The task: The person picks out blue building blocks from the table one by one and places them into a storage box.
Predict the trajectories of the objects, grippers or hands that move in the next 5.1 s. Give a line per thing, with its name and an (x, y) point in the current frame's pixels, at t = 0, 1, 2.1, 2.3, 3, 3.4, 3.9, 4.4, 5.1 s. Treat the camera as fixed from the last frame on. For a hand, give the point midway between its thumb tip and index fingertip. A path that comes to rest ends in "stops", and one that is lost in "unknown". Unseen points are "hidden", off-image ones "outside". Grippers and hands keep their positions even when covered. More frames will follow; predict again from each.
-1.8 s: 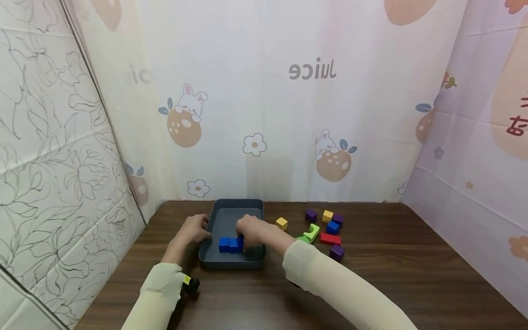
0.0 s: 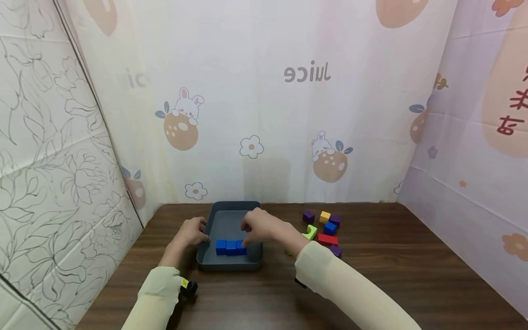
right hand: (249, 239) (277, 226) (318, 214) (325, 215) (335, 224) (337, 227) stops

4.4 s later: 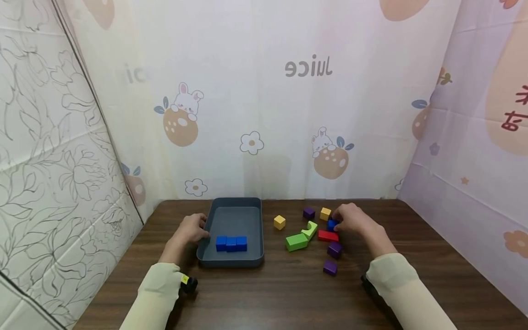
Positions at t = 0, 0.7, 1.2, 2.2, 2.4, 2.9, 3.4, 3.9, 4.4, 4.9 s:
blue cube block: (332, 225) (330, 225) (330, 224) (322, 214) (318, 212) (302, 212) (285, 212) (267, 220) (256, 228) (252, 234)
right hand: (343, 228) (339, 227) (339, 227) (329, 219) (326, 218) (309, 217) (290, 216) (272, 224) (261, 232) (257, 238)

